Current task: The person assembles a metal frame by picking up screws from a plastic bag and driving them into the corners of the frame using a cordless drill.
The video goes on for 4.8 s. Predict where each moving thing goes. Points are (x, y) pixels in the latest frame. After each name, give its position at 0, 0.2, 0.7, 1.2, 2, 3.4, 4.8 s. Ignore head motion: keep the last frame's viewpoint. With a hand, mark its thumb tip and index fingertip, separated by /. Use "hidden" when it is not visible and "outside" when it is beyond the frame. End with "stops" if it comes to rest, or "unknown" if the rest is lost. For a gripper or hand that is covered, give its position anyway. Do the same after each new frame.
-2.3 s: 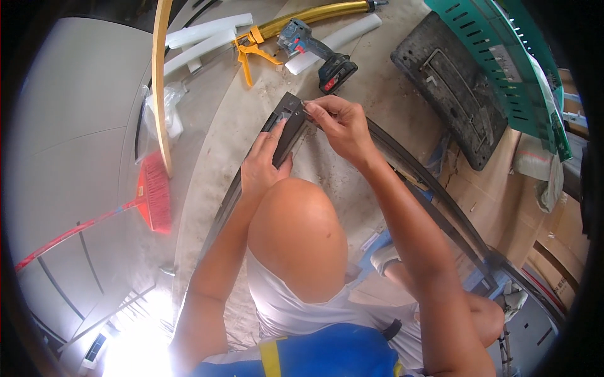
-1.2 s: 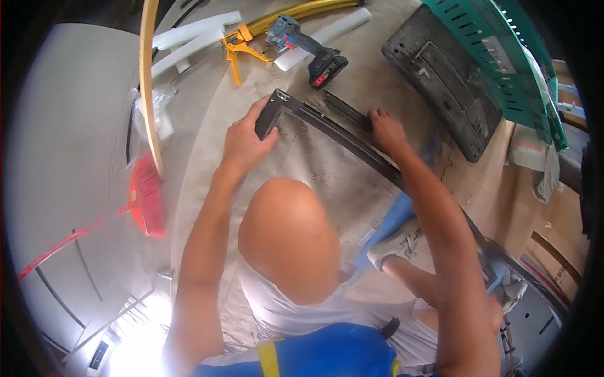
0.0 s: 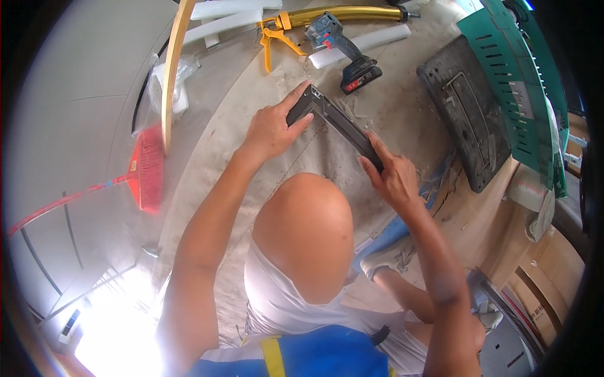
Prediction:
dark metal frame bar with corner connector: (298, 109) (298, 109) (300, 108) (300, 109) (302, 109) (304, 118) (211, 221)
dark metal frame bar: (363, 143) (365, 143) (363, 146) (362, 145) (364, 145) (365, 143) (370, 110)
left hand: (308, 119)/(306, 83) (309, 120)/(307, 84) (311, 119)/(308, 84) (312, 119)/(310, 84) (312, 119)/(311, 84) (306, 133)/(317, 91) (206, 245)/(200, 222)
right hand: (364, 160)/(370, 132) (364, 157)/(371, 129) (360, 160)/(368, 131) (359, 159)/(367, 129) (360, 160)/(369, 131) (357, 155)/(364, 125) (367, 140)/(375, 120)

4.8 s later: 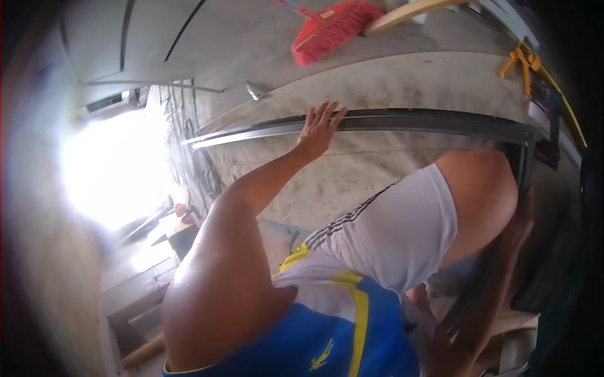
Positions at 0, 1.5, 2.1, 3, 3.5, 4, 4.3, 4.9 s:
dark metal frame bar with corner connector: (363, 120) (400, 117) (415, 116) (533, 287) stops
dark metal frame bar: (524, 179) (522, 185) (538, 196) (516, 344) stops
left hand: (330, 131)/(348, 110) (320, 123)/(335, 105) (328, 123)/(342, 106) (482, 75)/(486, 38) (529, 248)/(538, 253) (501, 279)/(510, 274) (531, 265)/(531, 259) (561, 292)/(558, 297)
right hand: (515, 197)/(527, 191) (507, 189)/(522, 181) (513, 189)/(528, 181) (518, 255)/(530, 249) (531, 304)/(531, 300) (553, 300)/(550, 298) unknown

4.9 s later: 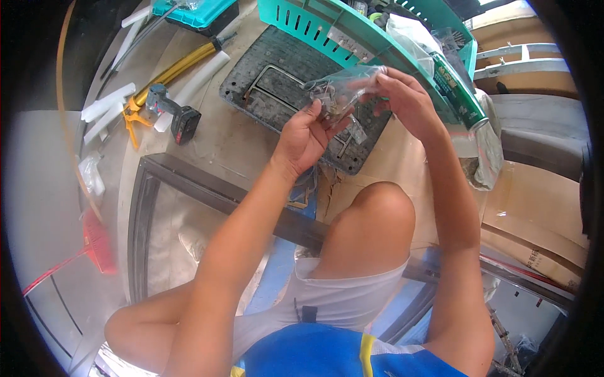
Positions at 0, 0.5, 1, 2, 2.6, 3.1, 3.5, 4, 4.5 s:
clear plastic hardware bag: (342, 90) (335, 103) (330, 102) (297, 70) (297, 70) (297, 70) (302, 70) (301, 69) (288, 95)
bunch of brass screws and caps: (327, 100) (320, 105) (316, 107) (285, 70) (285, 70) (285, 70) (285, 70) (306, 75) (301, 98)
left hand: (314, 96)/(334, 95) (321, 116)/(330, 103) (321, 115)/(325, 100) (320, 79)/(320, 75) (328, 106)/(335, 98) (295, 113)/(293, 106) (296, 123)/(291, 115) (275, 85)/(294, 88) (289, 97)/(309, 85)
right hand: (385, 74)/(366, 76) (351, 100)/(345, 102) (339, 110)/(336, 108) (374, 76)/(360, 81) (363, 81)/(359, 91) (354, 74)/(355, 80) (325, 72)/(325, 69) (322, 50)/(306, 52) (347, 84)/(337, 88)

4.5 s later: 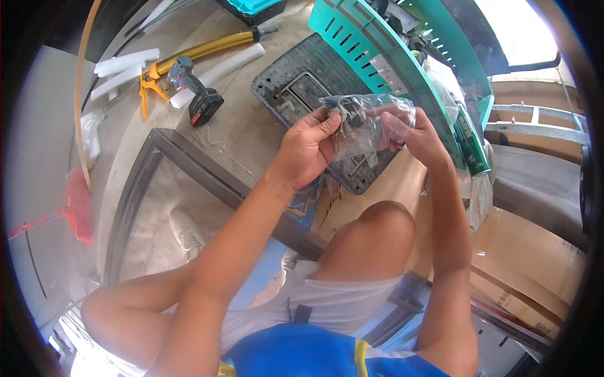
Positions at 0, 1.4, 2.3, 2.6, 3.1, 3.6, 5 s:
clear plastic hardware bag: (363, 121) (350, 119) (340, 133) (339, 132) (327, 141) (321, 146) (299, 169)
bunch of brass screws and caps: (347, 118) (336, 118) (330, 127) (331, 120) (328, 129) (324, 135) (298, 156)
left hand: (331, 112)/(350, 106) (313, 138)/(341, 98) (305, 105)/(340, 101) (301, 101)/(342, 99) (302, 113)/(337, 110) (301, 123)/(340, 120) (289, 146)/(305, 145)
right hand: (385, 115)/(372, 116) (375, 110)/(367, 118) (347, 142)/(339, 136) (341, 144)/(336, 134) (336, 151)/(334, 144) (333, 156)/(343, 155) (288, 73)/(296, 74)

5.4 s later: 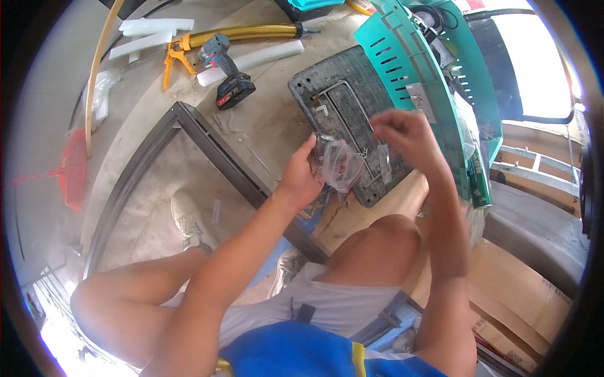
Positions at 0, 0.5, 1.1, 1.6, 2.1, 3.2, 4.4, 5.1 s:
clear plastic hardware bag: (337, 162) (354, 151) (380, 149) (362, 145) (371, 99) (355, 79) (362, 51) (340, 162)
bunch of brass screws and caps: (325, 151) (339, 145) (355, 143) (344, 145) (361, 82) (356, 84) (369, 85) (369, 85)
left hand: (311, 137)/(333, 138) (327, 130)/(351, 128) (348, 153)/(362, 118) (336, 134)/(349, 129) (364, 71)/(358, 81) (350, 65)/(341, 56) (363, 39)/(360, 38) (336, 144)/(340, 140)
right hand: (371, 124)/(368, 127) (374, 174)/(372, 164) (396, 155)/(380, 148) (374, 148)/(366, 135) (389, 116)/(381, 111) (378, 116)/(378, 112) (381, 119)/(380, 114) (345, 185)/(340, 168)

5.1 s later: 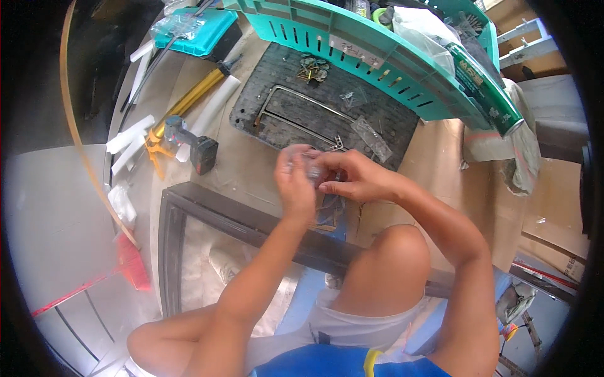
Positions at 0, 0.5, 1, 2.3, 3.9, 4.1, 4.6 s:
clear plastic hardware bag: (313, 170) (374, 111) (379, 11) hidden hidden hidden hidden
narrow clear plastic wrapper: (372, 139) (372, 139) (372, 139) (364, 129) (451, 183) (451, 183) hidden
left hand: (301, 154)/(306, 147) (321, 174)/(322, 152) (294, 130)/(289, 119) (292, 67)/(294, 61) (287, 80)/(287, 70) (294, 80)/(296, 69) (280, 132)/(284, 124)
right hand: (326, 193)/(315, 177) (391, 130)/(400, 125) (412, 39)/(416, 30) (375, 126)/(375, 106) (326, 86)/(323, 75) (328, 86)/(326, 77) (306, 59)/(309, 60)

